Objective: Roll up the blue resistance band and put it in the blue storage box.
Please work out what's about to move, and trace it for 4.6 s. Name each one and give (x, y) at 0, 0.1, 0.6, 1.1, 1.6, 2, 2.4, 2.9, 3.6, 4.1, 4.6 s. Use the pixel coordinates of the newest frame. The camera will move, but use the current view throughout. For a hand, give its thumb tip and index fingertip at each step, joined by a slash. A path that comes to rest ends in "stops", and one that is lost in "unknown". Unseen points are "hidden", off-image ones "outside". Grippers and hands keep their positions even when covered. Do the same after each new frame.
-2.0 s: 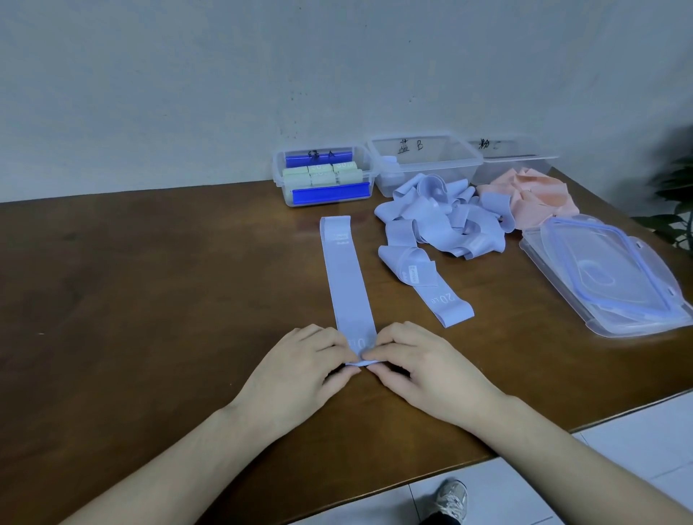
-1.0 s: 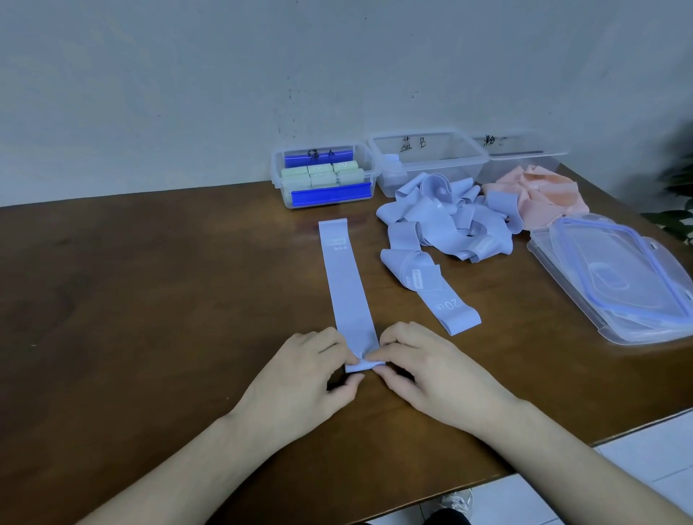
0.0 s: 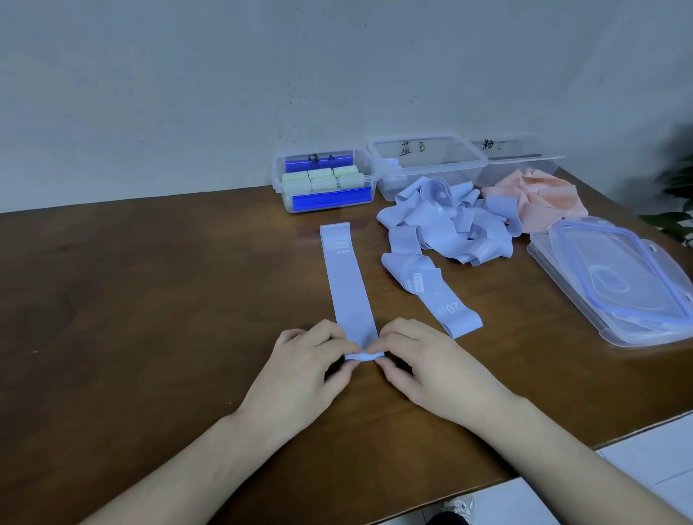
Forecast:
blue resistance band: (348, 292) (349, 294) (349, 292) (349, 290) (348, 285) (348, 283) (354, 308) (356, 325) (356, 320) (355, 314) (355, 308)
left hand: (355, 360)/(362, 353) (355, 359)/(364, 355) (350, 353)/(359, 345) (348, 343)/(359, 334) (341, 334)/(353, 322) (344, 333)/(351, 317) (349, 356)/(360, 351) (352, 370)/(359, 362) (346, 368)/(355, 350) (348, 357)/(358, 344) (347, 345)/(356, 331)
right hand: (379, 358)/(369, 355) (379, 355)/(368, 353) (378, 348)/(365, 342) (373, 340)/(365, 334) (374, 331)/(367, 322) (369, 329)/(359, 314) (373, 357)/(365, 351) (378, 378)/(366, 362) (375, 361)/(365, 346) (375, 349)/(364, 337) (373, 340)/(363, 327)

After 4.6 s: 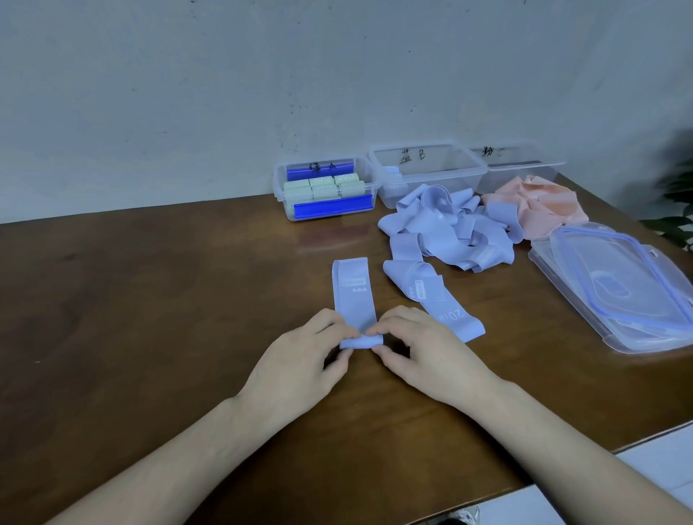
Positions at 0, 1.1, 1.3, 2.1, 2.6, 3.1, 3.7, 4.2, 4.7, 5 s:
blue resistance band: (357, 316) (354, 309) (353, 326) (355, 342) (354, 335) (352, 330) (352, 319) (349, 311) (346, 301) (348, 296)
left hand: (350, 353)/(358, 339) (352, 331)/(357, 318) (355, 347)/(361, 334) (355, 378)/(358, 355) (349, 357)/(355, 339) (345, 353)/(352, 337) (338, 343)/(349, 331) (331, 332)/(340, 320) (337, 318)/(339, 297) (341, 306)/(348, 287)
right hand: (375, 348)/(366, 335) (364, 332)/(361, 323) (367, 344)/(362, 339) (370, 359)/(362, 350) (367, 350)/(363, 338) (367, 343)/(359, 333) (361, 329)/(352, 310) (359, 318)/(353, 302) (354, 303)/(350, 289) (356, 302)/(351, 289)

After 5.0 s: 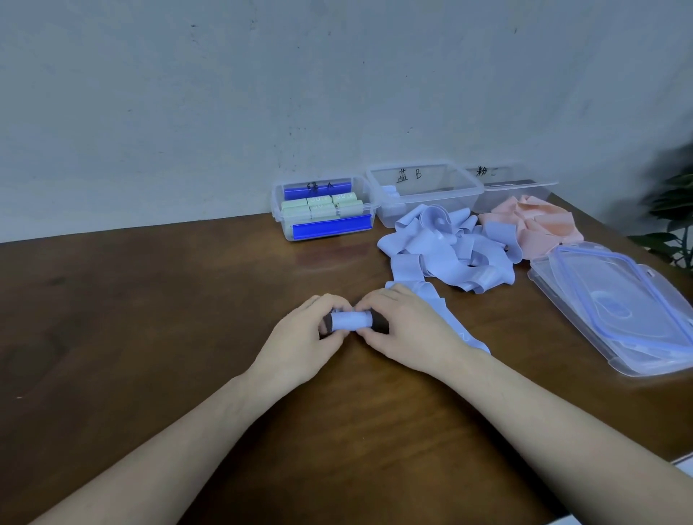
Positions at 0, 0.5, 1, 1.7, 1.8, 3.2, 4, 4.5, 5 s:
blue resistance band: (351, 320) (356, 303) (403, 289) (455, 222) (463, 214) (404, 194) (396, 206) (396, 205) (391, 196)
left hand: (344, 331)/(351, 312) (356, 299)/(353, 274) (413, 292)/(399, 263) (477, 227)/(477, 224) (483, 218)/(484, 218) (390, 184)/(392, 188) (389, 205)/(389, 202) (389, 201)/(391, 201) (414, 175)/(414, 180)
right hand: (360, 326)/(354, 312) (357, 335)/(376, 298) (392, 310)/(393, 259) (455, 237)/(453, 194) (463, 230)/(460, 192) (415, 184)/(415, 187) (409, 209)/(408, 207) (412, 207)/(414, 208) (439, 170)/(436, 181)

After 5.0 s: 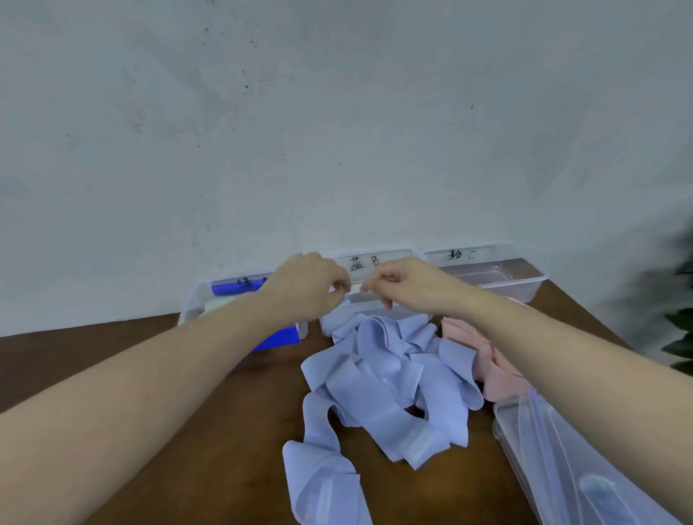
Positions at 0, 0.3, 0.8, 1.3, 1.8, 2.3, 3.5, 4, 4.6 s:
blue resistance band: (374, 406) (374, 406) (380, 421) (350, 402) (273, 480) (207, 470) (221, 504) (207, 513) outside
left hand: (343, 284)/(348, 287) (352, 353)/(363, 337) (335, 430)/(351, 376) (299, 392)/(318, 407) (220, 410)/(251, 385) (163, 425)/(175, 380) outside outside outside
right hand: (369, 283)/(367, 295) (370, 344)/(395, 364) (334, 404)/(384, 409) (349, 380)/(365, 389) (240, 419)/(242, 438) (158, 516)/(165, 493) outside outside outside

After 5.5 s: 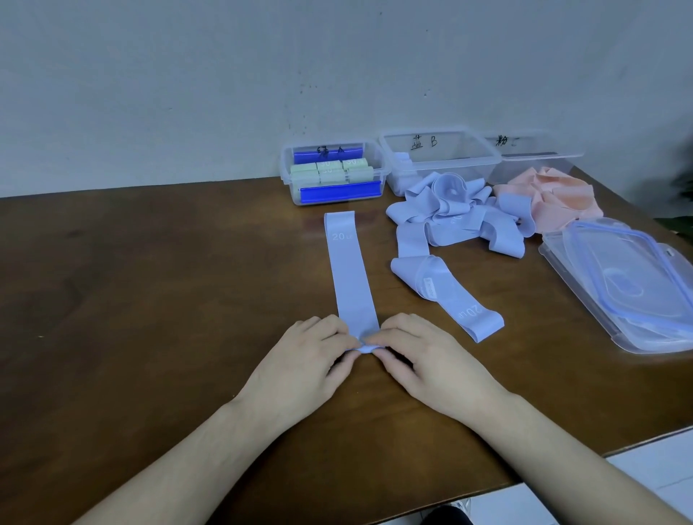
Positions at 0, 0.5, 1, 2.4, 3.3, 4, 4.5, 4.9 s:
blue resistance band: (352, 283) (350, 280) (349, 277) (347, 265) (350, 269) (354, 287) stops
left hand: (356, 350)/(358, 351) (352, 338)/(355, 340) (356, 343)/(356, 336) (345, 313)/(353, 310) (347, 313)/(347, 314) (348, 338)/(351, 327) (347, 334)/(352, 322) (344, 317)/(350, 313)
right hand: (376, 351)/(365, 341) (374, 337)/(369, 343) (372, 336)/(362, 334) (367, 312)/(361, 311) (363, 307)/(359, 310) (368, 333)/(362, 327) (369, 325)/(361, 320) (368, 318)/(361, 316)

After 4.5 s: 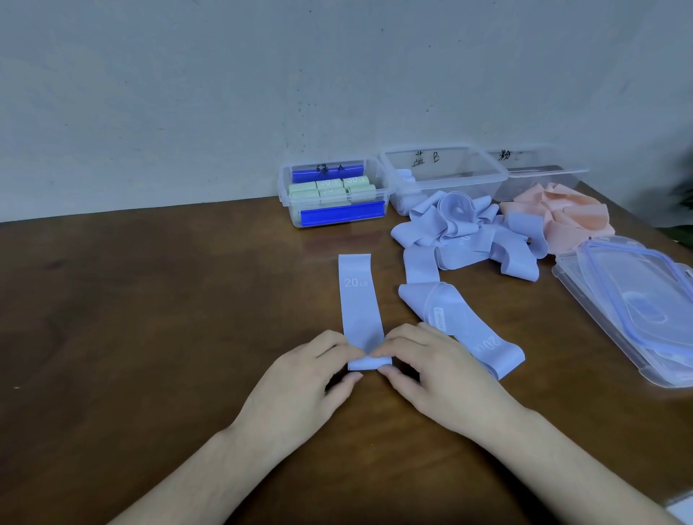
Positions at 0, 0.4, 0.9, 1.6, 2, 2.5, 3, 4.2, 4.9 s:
blue resistance band: (363, 322) (361, 318) (361, 313) (360, 307) (358, 302) (360, 327) (359, 348) (359, 328) (356, 316)
left hand: (357, 375)/(362, 361) (354, 357)/(360, 351) (348, 348)/(357, 339) (349, 338)/(359, 326) (349, 324)/(358, 311) (359, 346)/(363, 338) (355, 367)/(361, 343) (342, 336)/(350, 335) (342, 333)/(347, 317)
right hand: (381, 365)/(372, 358) (380, 358)/(371, 354) (381, 348)/(373, 341) (381, 332)/(372, 327) (379, 328)/(372, 319) (379, 342)/(370, 339) (378, 369)/(369, 355) (373, 338)/(366, 325) (369, 330)/(362, 309)

